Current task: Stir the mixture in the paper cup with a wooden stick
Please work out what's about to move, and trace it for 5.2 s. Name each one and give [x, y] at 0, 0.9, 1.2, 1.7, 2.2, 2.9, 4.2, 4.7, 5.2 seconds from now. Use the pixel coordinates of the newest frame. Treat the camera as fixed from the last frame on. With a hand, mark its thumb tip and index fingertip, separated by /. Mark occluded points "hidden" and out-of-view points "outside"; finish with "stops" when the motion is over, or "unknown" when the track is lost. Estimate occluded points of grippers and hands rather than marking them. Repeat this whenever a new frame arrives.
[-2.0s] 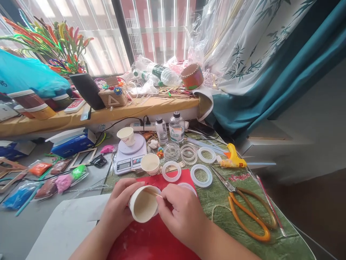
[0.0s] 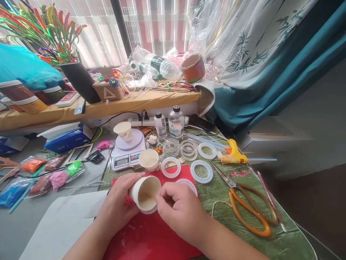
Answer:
wooden stirring stick: [151, 197] [155, 188] [153, 192] [151, 195] [150, 191] [152, 189] [154, 189] [154, 192] [155, 190]
left hand: [144, 196]/[141, 177] [143, 194]/[142, 176] [143, 194]/[142, 176] [145, 195]/[139, 182] [145, 197]/[137, 181] [146, 199]/[140, 180] [148, 201]/[144, 180] [140, 200]/[142, 180] [140, 202]/[140, 180]

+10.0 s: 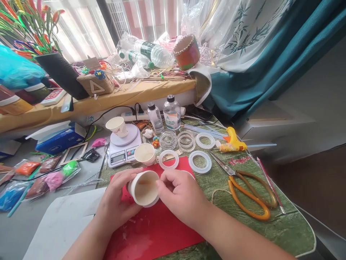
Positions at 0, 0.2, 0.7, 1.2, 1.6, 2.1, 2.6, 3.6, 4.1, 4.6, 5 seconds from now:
wooden stirring stick: [150, 183] [150, 182] [153, 186] [150, 183] [150, 182] [150, 188] [148, 187] [148, 189] [151, 185] [149, 190] [150, 190]

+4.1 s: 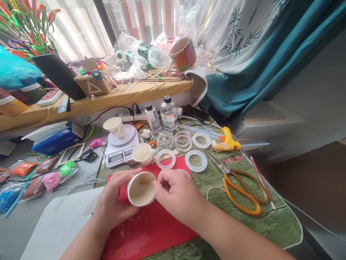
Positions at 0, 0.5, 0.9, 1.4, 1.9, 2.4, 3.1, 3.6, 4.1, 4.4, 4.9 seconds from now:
right hand: [153, 189]/[162, 196] [153, 188]/[162, 196] [154, 188]/[162, 194] [154, 187]/[163, 194] [154, 187]/[162, 193] [156, 178]/[164, 189] [155, 183]/[165, 193] [155, 181]/[164, 191] [154, 184]/[163, 194] [154, 183]/[161, 193] [155, 184]/[164, 195]

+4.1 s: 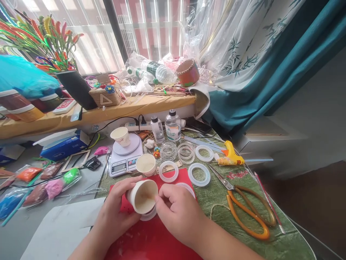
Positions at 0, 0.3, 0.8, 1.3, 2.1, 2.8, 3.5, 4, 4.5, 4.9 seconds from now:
white paper cup: [143, 196] [143, 197] [144, 197] [144, 199] [144, 195] [146, 197] [144, 197] [141, 199] [135, 202] [138, 204]
wooden stirring stick: [151, 198] [149, 199] [150, 196] [152, 187] [149, 197] [151, 199] [149, 197] [147, 200] [145, 202] [146, 202]
left hand: [140, 200]/[137, 185] [140, 203]/[136, 186] [140, 201]/[136, 185] [140, 201]/[140, 181] [139, 198]/[140, 181] [141, 199]/[142, 183] [140, 198]/[140, 188] [143, 200]/[133, 194] [139, 196]/[136, 183] [144, 206]/[136, 186]
right hand: [157, 197]/[166, 209] [157, 196]/[164, 208] [158, 197]/[168, 210] [162, 189]/[169, 204] [157, 197]/[166, 210] [157, 203]/[166, 213] [157, 201]/[166, 211] [156, 203]/[162, 213] [153, 208]/[162, 220] [155, 206]/[164, 218]

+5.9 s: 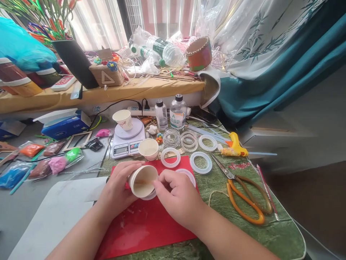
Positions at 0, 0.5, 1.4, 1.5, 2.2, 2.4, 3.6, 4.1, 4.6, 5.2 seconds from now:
wooden stirring stick: [146, 182] [151, 176] [151, 178] [151, 178] [152, 178] [148, 182] [147, 180] stops
right hand: [156, 183]/[163, 193] [157, 183]/[163, 194] [160, 183]/[171, 199] [161, 183]/[172, 198] [160, 184]/[170, 197] [157, 184]/[166, 196] stops

